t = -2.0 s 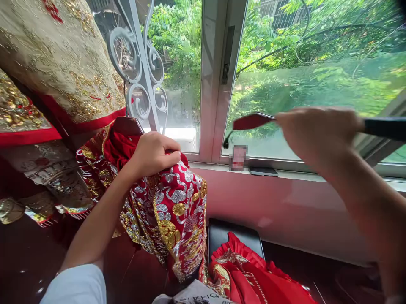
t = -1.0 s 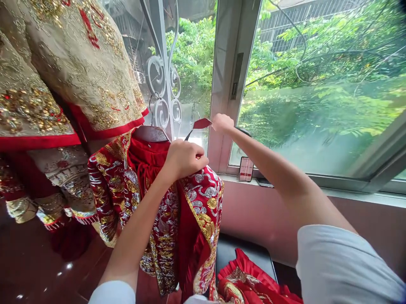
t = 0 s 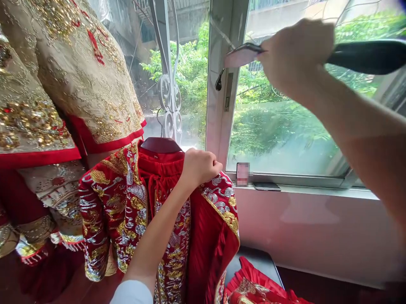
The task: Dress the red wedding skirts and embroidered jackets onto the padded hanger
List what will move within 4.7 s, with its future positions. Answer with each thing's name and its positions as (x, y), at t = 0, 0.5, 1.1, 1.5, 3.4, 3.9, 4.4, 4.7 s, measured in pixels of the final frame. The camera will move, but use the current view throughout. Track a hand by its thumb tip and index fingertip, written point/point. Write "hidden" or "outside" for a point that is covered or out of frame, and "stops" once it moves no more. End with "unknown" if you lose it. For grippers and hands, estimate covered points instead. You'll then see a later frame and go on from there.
dark red hanger with black padded arms: (242, 56) (212, 82) (191, 99) (189, 106) stops
red embroidered wedding jacket: (162, 211) (155, 213) (155, 209) (151, 206) (157, 196) (164, 208) (181, 207) (176, 202)
left hand: (214, 162)/(209, 171) (213, 162)/(208, 171) (216, 162)/(209, 168) (218, 157)/(214, 163) unknown

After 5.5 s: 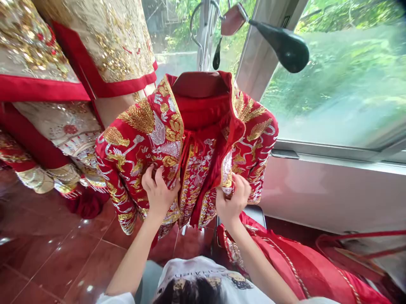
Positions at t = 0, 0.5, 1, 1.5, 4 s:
red embroidered wedding jacket: (184, 156) (197, 156) (199, 154) (190, 149) (189, 155)
left hand: (174, 177)/(161, 167) (179, 170)/(162, 157) (179, 203)/(182, 203) (187, 186)/(186, 186) (202, 230)/(200, 228)
right hand: (223, 185)/(232, 170) (252, 198)/(260, 189) (241, 215)/(233, 208) (195, 194)/(195, 186) (202, 219)/(203, 225)

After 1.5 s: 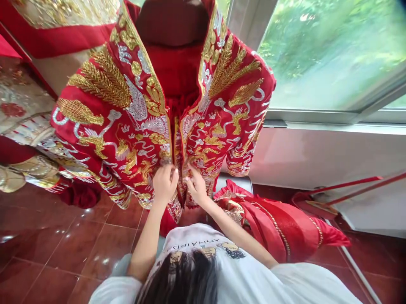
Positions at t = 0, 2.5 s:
left hand: (175, 167)/(174, 167) (194, 206)/(192, 204)
right hand: (184, 174)/(183, 165) (193, 196)/(194, 201)

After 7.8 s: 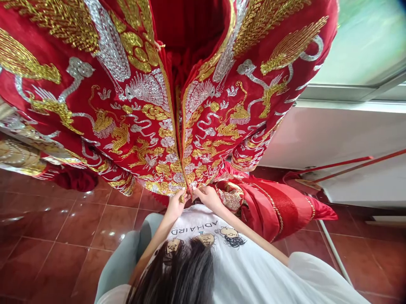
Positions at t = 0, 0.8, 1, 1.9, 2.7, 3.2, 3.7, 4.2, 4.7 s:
right hand: (192, 188)/(197, 198) (187, 189)/(194, 195) (184, 187)/(192, 194) (195, 187)/(197, 195) (195, 188)/(192, 184) (196, 186)/(194, 183) (195, 192)/(197, 179) (198, 188)/(198, 203) (189, 195)/(196, 202)

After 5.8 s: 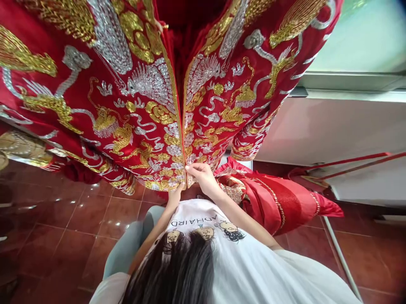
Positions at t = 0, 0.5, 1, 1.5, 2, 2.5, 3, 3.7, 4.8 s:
red embroidered wedding jacket: (180, 110) (179, 104) (174, 96) (161, 77) (168, 113) (157, 66) (130, 79) (173, 173) (180, 175)
dark red hanger with metal hook: hidden hidden hidden hidden hidden hidden hidden (170, 137) (177, 149)
left hand: (184, 182)/(179, 175) (183, 180)/(176, 173) (179, 177)/(173, 172) (187, 183)/(186, 186) unknown
right hand: (185, 167)/(188, 176) (184, 155)/(182, 161) (162, 24)/(168, 45) unknown

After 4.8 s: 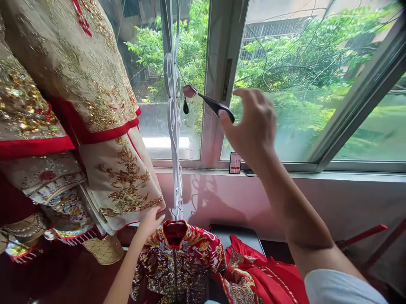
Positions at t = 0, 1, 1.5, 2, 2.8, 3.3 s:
dark red hanger with black padded arms: (190, 91) (188, 78) (206, 114) (204, 123) (158, 117) (173, 132)
left hand: (166, 217)/(165, 212) (169, 115)/(172, 126) (169, 114)/(170, 126) (168, 190)/(168, 186) (106, 151)/(108, 149) unknown
right hand: (222, 113)/(230, 100) (215, 69)/(217, 65) (218, 86)/(229, 78) (300, 102)/(285, 100) (219, 124)/(209, 123) (229, 148)/(220, 144)

